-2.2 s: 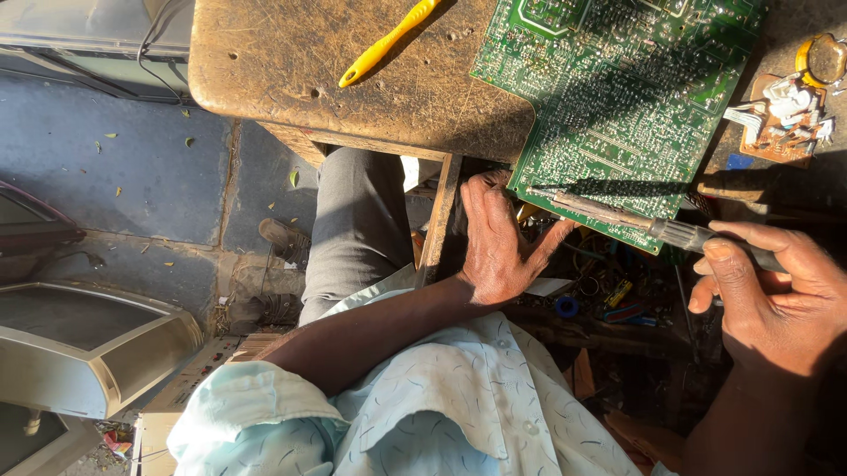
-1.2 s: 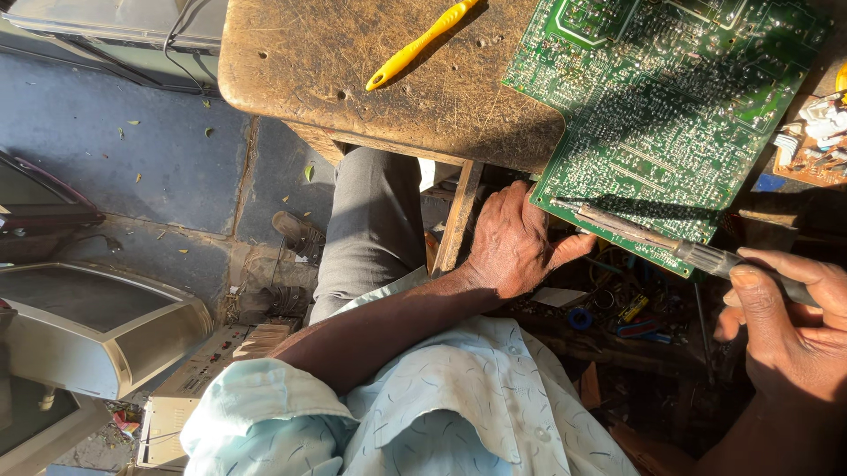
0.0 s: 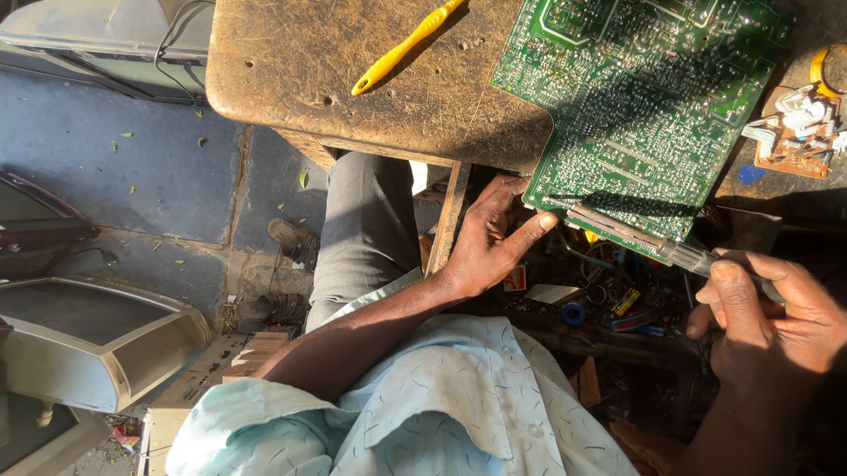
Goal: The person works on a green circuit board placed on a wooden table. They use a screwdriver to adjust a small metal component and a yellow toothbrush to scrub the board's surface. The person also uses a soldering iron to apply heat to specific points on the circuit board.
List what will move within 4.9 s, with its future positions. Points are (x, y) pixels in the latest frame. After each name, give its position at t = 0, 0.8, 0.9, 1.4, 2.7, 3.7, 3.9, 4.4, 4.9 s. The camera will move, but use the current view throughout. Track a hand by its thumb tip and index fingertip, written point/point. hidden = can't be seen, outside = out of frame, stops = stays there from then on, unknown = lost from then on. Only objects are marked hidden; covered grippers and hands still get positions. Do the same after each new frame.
soldering iron: (680, 254) (682, 266) (683, 267) (713, 277) (722, 290) (725, 306) stops
small metal heatsink with chip: hidden hidden hidden (557, 241) (544, 225) stops
green circuit board: (638, 112) (641, 120) (642, 121) (650, 128) (643, 122) stops
left hand: (553, 224)/(549, 182) (555, 232)/(557, 188) (555, 232)/(558, 195) (556, 235)/(563, 209) (569, 241)/(575, 233) stops
right hand: (721, 265)/(720, 263) (732, 280)/(736, 277) (734, 282)/(739, 278) (777, 298)/(769, 299) (787, 316)/(782, 324) (780, 336)/(793, 335) (781, 336)/(786, 335) (779, 329)/(780, 328) (782, 329)/(780, 327)

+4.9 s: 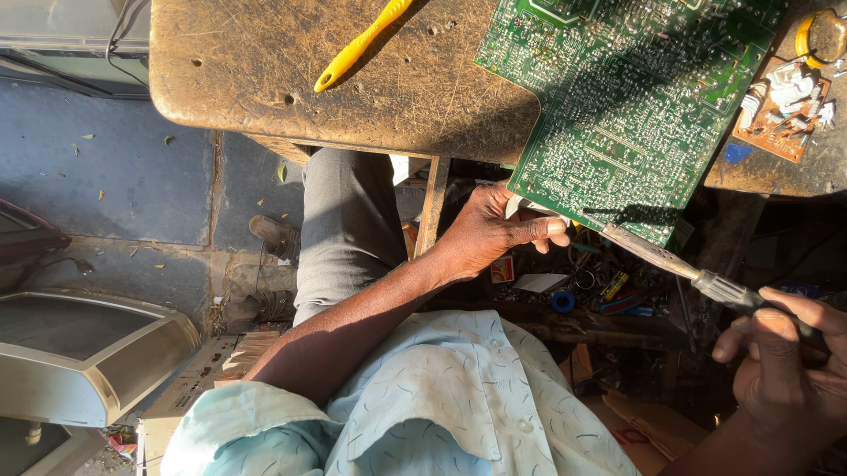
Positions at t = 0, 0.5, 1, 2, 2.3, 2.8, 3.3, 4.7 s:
soldering iron: (709, 283) (712, 280) (719, 275) (709, 274) (709, 275) (712, 273) (712, 274) (795, 277)
small metal heatsink with chip: (529, 210) (527, 208) (527, 208) (529, 217) (530, 217) (536, 212) hidden (542, 254)
left hand: (557, 228)/(565, 215) (553, 226)/(561, 216) (556, 223)/(560, 213) (551, 215)/(558, 213) (551, 215)/(557, 208) (561, 226)/(563, 181) (567, 226)/(559, 174) (554, 257)/(552, 230)
right hand: (769, 305)/(767, 303) (773, 309)/(777, 301) (783, 304)/(781, 298) (769, 300)/(775, 298) (768, 299)/(772, 293) (767, 297)/(776, 293) (770, 295)/(777, 295) outside/(830, 312)

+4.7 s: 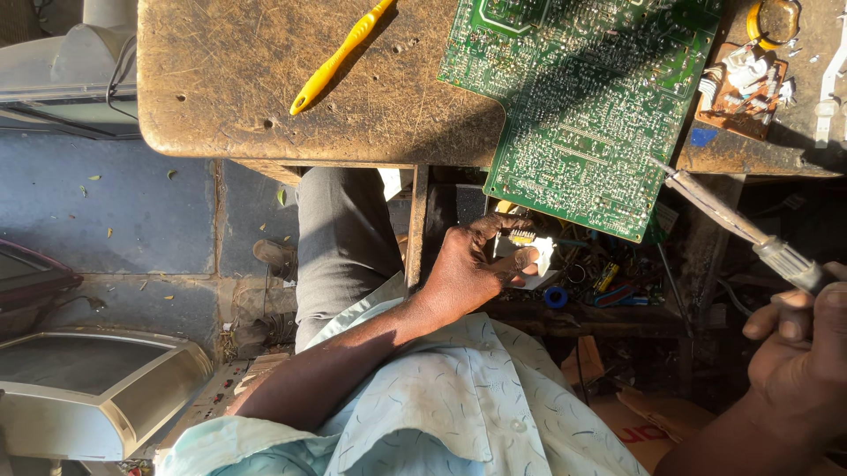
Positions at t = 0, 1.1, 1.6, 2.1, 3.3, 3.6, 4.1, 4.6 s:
soldering iron: (777, 254) (790, 257) (810, 196) hidden hidden hidden hidden outside
small metal heatsink with chip: (524, 253) (540, 264) (542, 268) (532, 266) (499, 255) (484, 248) (499, 239) (571, 253)
left hand: (534, 255)/(532, 228) (522, 271)/(545, 252) (520, 272)/(552, 252) (506, 276)/(532, 256) (486, 267)/(491, 238) (481, 252)/(480, 230) (509, 249)/(507, 226) (585, 284)/(569, 231)
right hand: (840, 292)/(814, 287) (835, 319)/(800, 325) outside/(819, 329) unknown

